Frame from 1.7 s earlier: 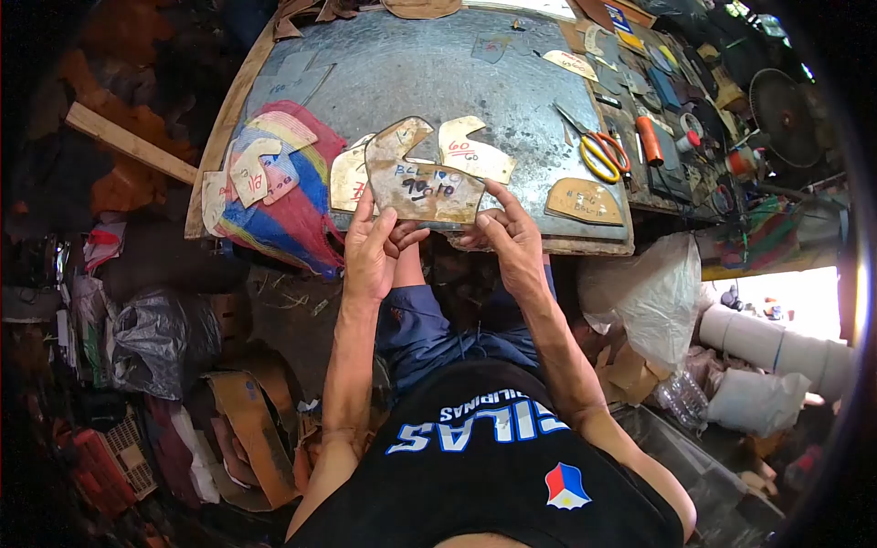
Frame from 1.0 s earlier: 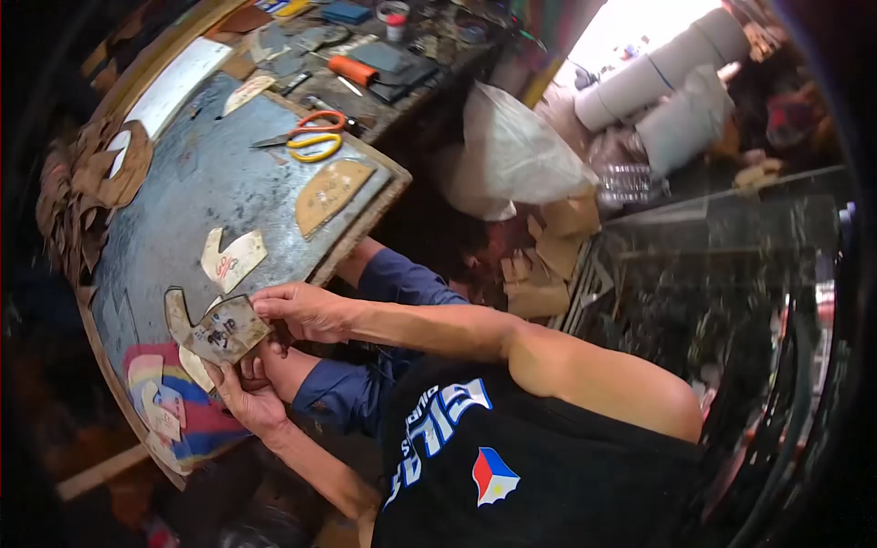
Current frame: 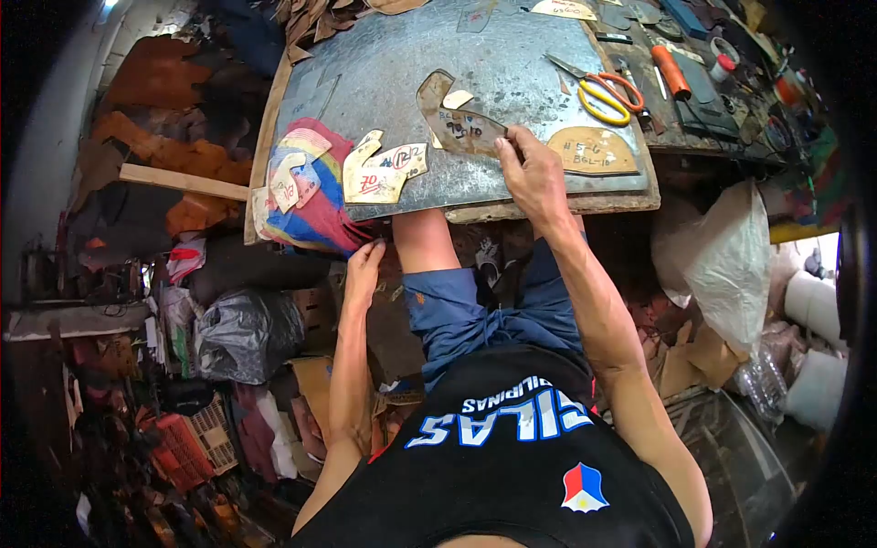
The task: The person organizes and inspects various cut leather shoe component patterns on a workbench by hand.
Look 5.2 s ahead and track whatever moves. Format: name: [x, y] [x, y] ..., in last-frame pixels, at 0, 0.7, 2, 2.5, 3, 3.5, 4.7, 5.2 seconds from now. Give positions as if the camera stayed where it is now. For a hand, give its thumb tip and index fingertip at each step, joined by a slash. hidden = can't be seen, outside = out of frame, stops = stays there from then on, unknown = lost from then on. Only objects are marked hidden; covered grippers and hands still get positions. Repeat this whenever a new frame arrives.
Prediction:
brown curved shoe pattern template: [459, 127] [464, 136] [458, 131] [461, 128] [458, 129] [461, 127] [460, 131] [378, 97]
left hand: [387, 246]/[390, 239] [400, 334]/[399, 332] [465, 334]/[437, 316] [424, 333]/[420, 328] [427, 303]/[431, 298] [406, 314]/[417, 307] [372, 315]/[377, 293] [355, 308]/[353, 279]
right hand: [503, 144]/[505, 136] [500, 147]/[505, 136] [502, 146]/[506, 130] [504, 147]/[510, 134] [501, 141]/[505, 131] [504, 143]/[508, 131] [499, 140]/[502, 119] [407, 86]/[408, 71]

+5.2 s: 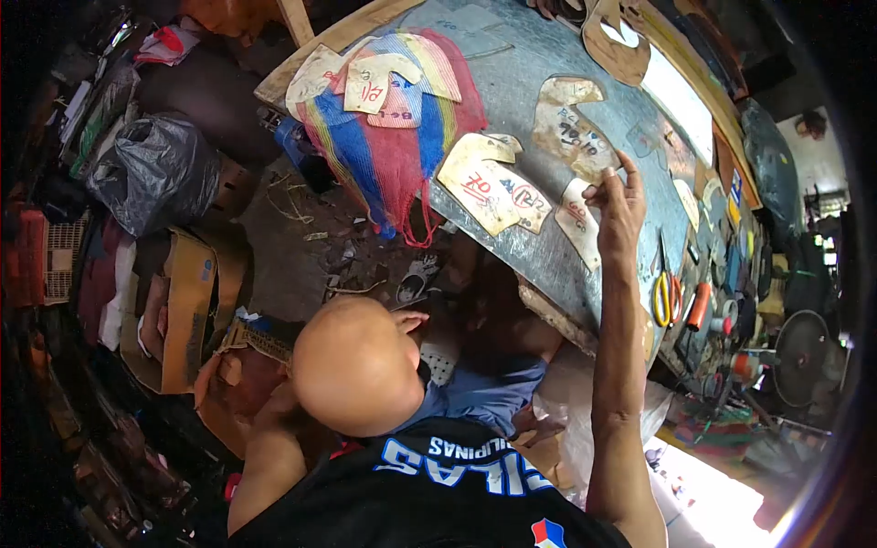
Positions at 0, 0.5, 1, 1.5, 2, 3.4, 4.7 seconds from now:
brown curved shoe pattern template: [570, 136] [547, 143] [547, 144] [548, 145] [548, 143] [559, 137] [551, 140]
left hand: [411, 338]/[422, 297] [416, 316]/[424, 300] [370, 224]/[432, 249] [376, 296]/[413, 316] [329, 289]/[378, 282] [534, 122]/[531, 102] [526, 132]/[532, 125]
right hand: [610, 170]/[612, 154] [588, 172]/[588, 157] [586, 172]/[586, 157] [588, 172]/[587, 156] [588, 173]/[588, 157] [604, 172]/[604, 153] [593, 171]/[583, 163]

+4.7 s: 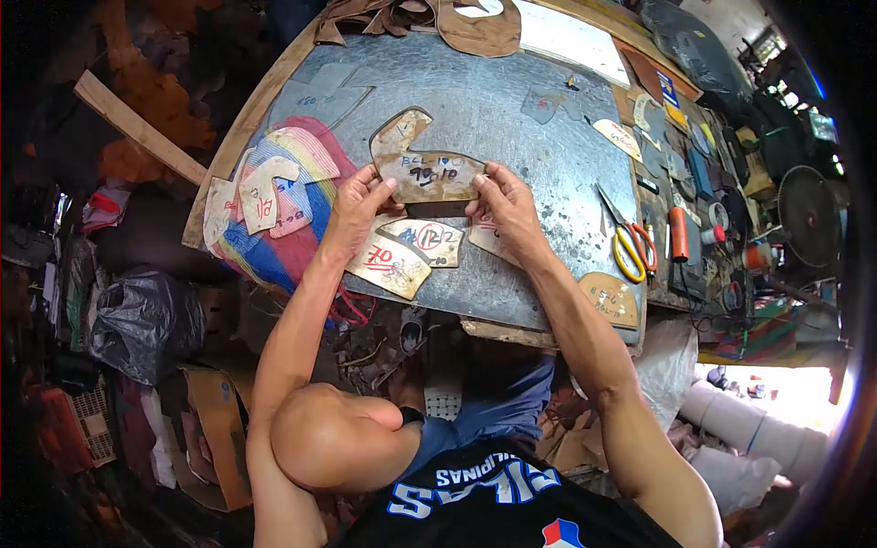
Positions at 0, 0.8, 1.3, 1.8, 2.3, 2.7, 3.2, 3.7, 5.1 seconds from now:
left hand: [394, 180]/[401, 167] [391, 179]/[392, 161] [389, 179]/[394, 162] [389, 177]/[395, 157] [387, 176]/[394, 154] [387, 176]/[396, 154] [387, 176]/[396, 156] [388, 178]/[389, 153] [386, 178]/[367, 142]

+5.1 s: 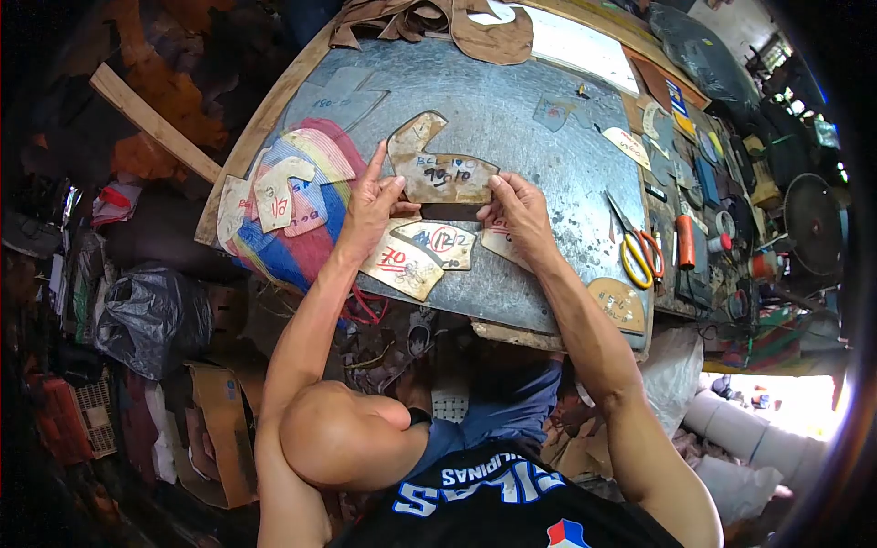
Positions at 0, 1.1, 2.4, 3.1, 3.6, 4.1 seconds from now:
left hand: [402, 181]/[383, 145] [401, 176]/[381, 143] [402, 182]/[383, 145] [401, 149]/[403, 127] [401, 150]/[402, 128] [399, 154]/[393, 130]
right hand: [496, 179]/[486, 191] [496, 184]/[488, 163] [491, 184]/[486, 170] stops

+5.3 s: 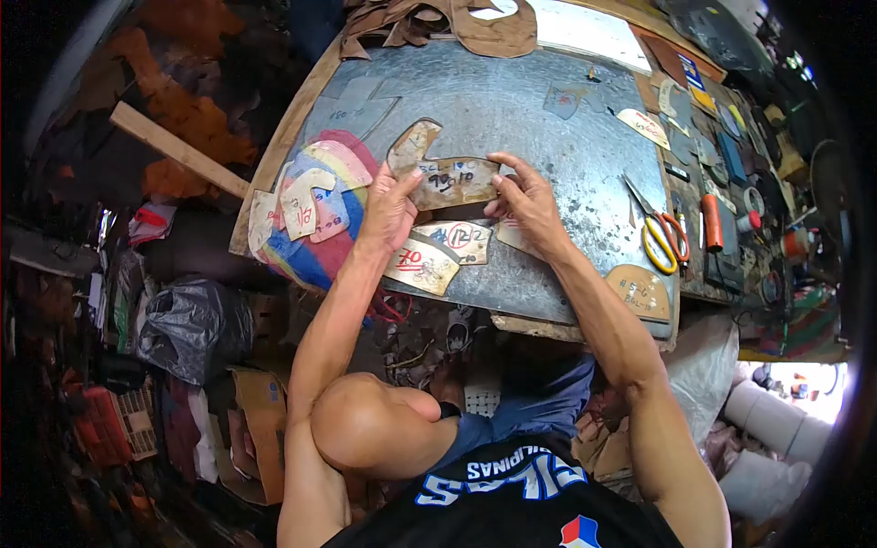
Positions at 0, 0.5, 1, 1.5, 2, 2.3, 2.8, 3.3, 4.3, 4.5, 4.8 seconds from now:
brown curved shoe pattern template: [443, 179] [447, 177] [447, 172] [448, 172] [447, 172] [444, 184] [443, 187] [411, 186] [431, 218] stops
left hand: [421, 172]/[416, 146] [423, 164]/[396, 131] [427, 199]/[408, 151] [430, 207]/[392, 152] [433, 207]/[391, 154] [413, 157]/[402, 137] [410, 158]/[401, 141] [385, 160]/[382, 140] [417, 187]/[416, 167] stops
right hand: [497, 179]/[489, 159] [498, 177]/[491, 159] [502, 173]/[497, 156] [502, 173]/[497, 156] [501, 174]/[496, 157] [496, 179]/[491, 161] [492, 183]/[484, 161] [508, 175]/[495, 158] stops

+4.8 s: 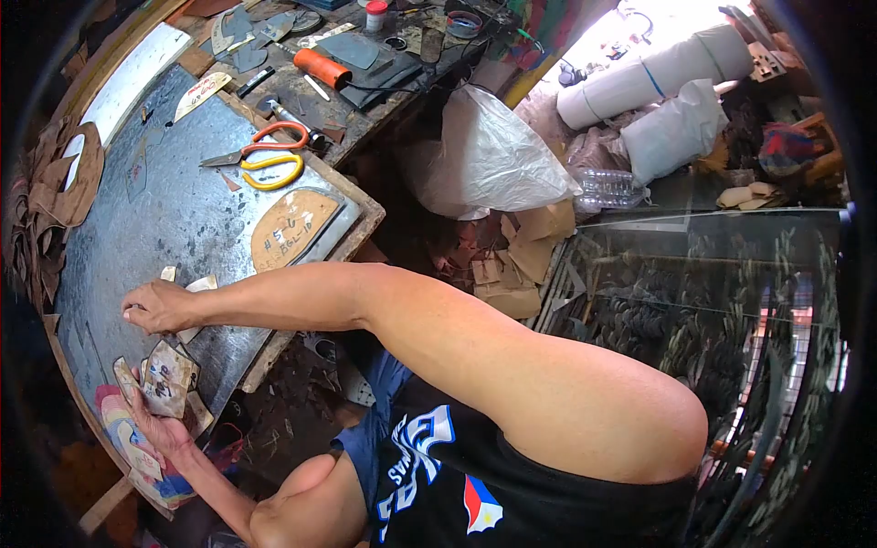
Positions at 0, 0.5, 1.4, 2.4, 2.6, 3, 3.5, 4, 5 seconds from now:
brown curved shoe pattern template: [162, 381] [164, 382] [165, 381] [169, 382] [177, 381] [185, 381] [189, 380] [182, 392] [186, 392]
left hand: [131, 388]/[124, 370] [134, 389]/[126, 371] [135, 389]/[130, 370] [145, 390]/[140, 370] [141, 382]/[135, 365] [150, 382]/[141, 364] [151, 377]/[143, 360] [148, 387]/[143, 368] [150, 387]/[144, 367]
right hand: [130, 317]/[130, 318] [131, 315]/[132, 316] [133, 318]/[132, 318] [134, 319]/[133, 315] [130, 316]/[129, 318] [131, 315]/[129, 317] [257, 88]/[267, 89] [302, 89]/[301, 84] [297, 87]/[305, 80]

